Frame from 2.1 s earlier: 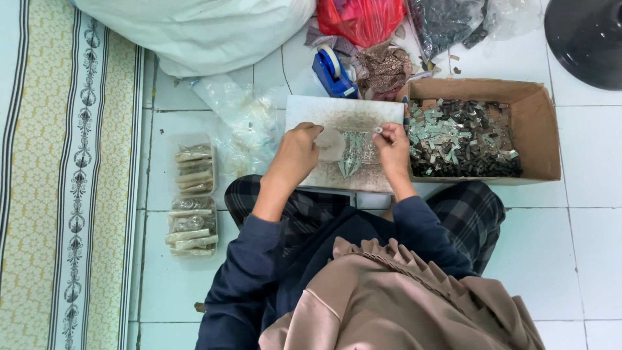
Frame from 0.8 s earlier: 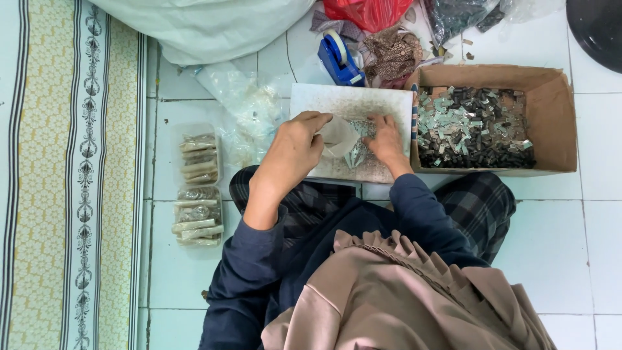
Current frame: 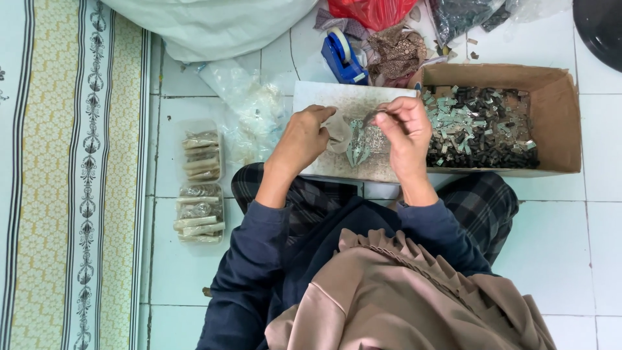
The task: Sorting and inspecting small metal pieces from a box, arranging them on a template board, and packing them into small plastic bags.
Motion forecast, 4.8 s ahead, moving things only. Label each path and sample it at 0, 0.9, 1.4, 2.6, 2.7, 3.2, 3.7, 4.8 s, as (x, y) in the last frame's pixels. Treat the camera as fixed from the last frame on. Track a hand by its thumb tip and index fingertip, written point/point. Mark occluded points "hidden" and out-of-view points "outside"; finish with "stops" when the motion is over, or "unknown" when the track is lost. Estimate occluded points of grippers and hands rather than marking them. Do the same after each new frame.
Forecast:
small clear plastic bag: (336, 133) (328, 133) (329, 133) (323, 135) (326, 132) (325, 131) (332, 115) (333, 117)
left hand: (321, 127)/(334, 107) (313, 128)/(320, 111) (312, 130)/(322, 112) (304, 126)/(312, 110) (306, 127)/(315, 111) (306, 124)/(313, 107) (309, 113)/(322, 90) (312, 117)/(319, 96)
right hand: (380, 113)/(386, 108) (357, 133)/(360, 119) (360, 134)/(363, 127) (347, 128)/(353, 123) (347, 127)/(352, 122) (362, 98)/(364, 83) (364, 116)/(356, 109) (348, 103)/(353, 101)

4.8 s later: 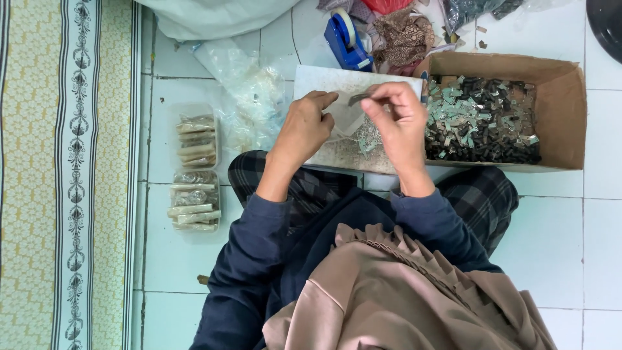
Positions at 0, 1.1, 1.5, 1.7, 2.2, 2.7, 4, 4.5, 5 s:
small clear plastic bag: (347, 114) (364, 120) (352, 122) (359, 113) (352, 121) (352, 125) (357, 95) (345, 149) (347, 146)
small flat metal piece: hidden (396, 114) (371, 111) hidden hidden hidden hidden hidden hidden
small flat metal piece: hidden hidden hidden hidden (361, 148) (373, 110) hidden hidden hidden
left hand: (326, 113)/(333, 91) (344, 120)/(354, 94) (336, 115)/(343, 93) (339, 114)/(349, 87) (333, 119)/(342, 96) (333, 120)/(341, 97) (301, 126)/(303, 110) (317, 165)/(331, 139) (333, 174)/(343, 151)
right hand: (364, 100)/(370, 98) (400, 114)/(404, 109) (380, 107)/(383, 102) (376, 133)/(378, 125) (366, 152)/(369, 147) (382, 111)/(371, 106) (351, 106)/(357, 100) (352, 171)/(357, 166) (361, 161)/(363, 156)

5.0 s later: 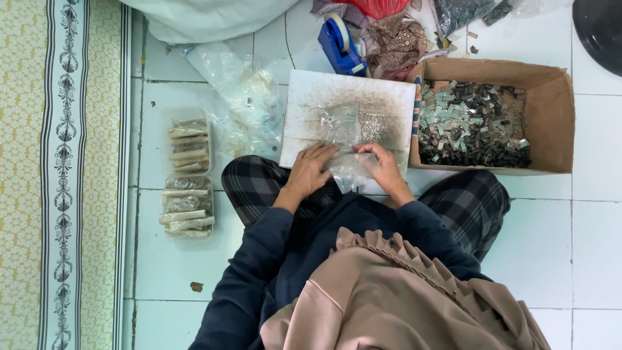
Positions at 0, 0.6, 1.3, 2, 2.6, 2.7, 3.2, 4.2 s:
small clear plastic bag: (342, 144) (342, 139) (340, 138) (339, 141) (346, 166) (344, 166) (345, 141) (340, 138)
left hand: (328, 171)/(337, 149) (322, 160)/(321, 132) (347, 174)/(343, 145) (323, 139)/(322, 120) (354, 149)/(356, 124) (353, 149)/(356, 123) (327, 156)/(336, 149) (344, 173)/(345, 148)
right hand: (355, 158)/(358, 154) (354, 157)/(366, 129) (351, 159)/(344, 141) (347, 149)/(351, 140) (359, 196)/(354, 186) (359, 194)/(352, 185) (356, 159)/(356, 153) (354, 154)/(349, 150)

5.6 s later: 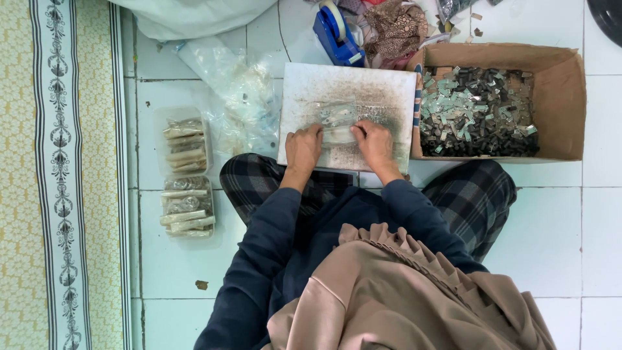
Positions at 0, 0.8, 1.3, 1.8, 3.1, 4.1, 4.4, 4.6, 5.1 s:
small clear plastic bag: (338, 124) (340, 121) (339, 121) (338, 122) (341, 117) (333, 111) stops
left hand: (319, 133)/(318, 129) (326, 142)/(330, 135) (326, 138)/(319, 137) (323, 134)/(316, 131) (329, 125)/(320, 122) (323, 119)/(325, 122) stops
right hand: (353, 130)/(356, 128) (360, 139)/(354, 136) (357, 134)/(361, 134) (356, 136)/(357, 131) (355, 122)/(365, 119) (353, 73)/(356, 73) (357, 65)/(359, 69) (355, 67)/(359, 73) (359, 80)/(367, 85)

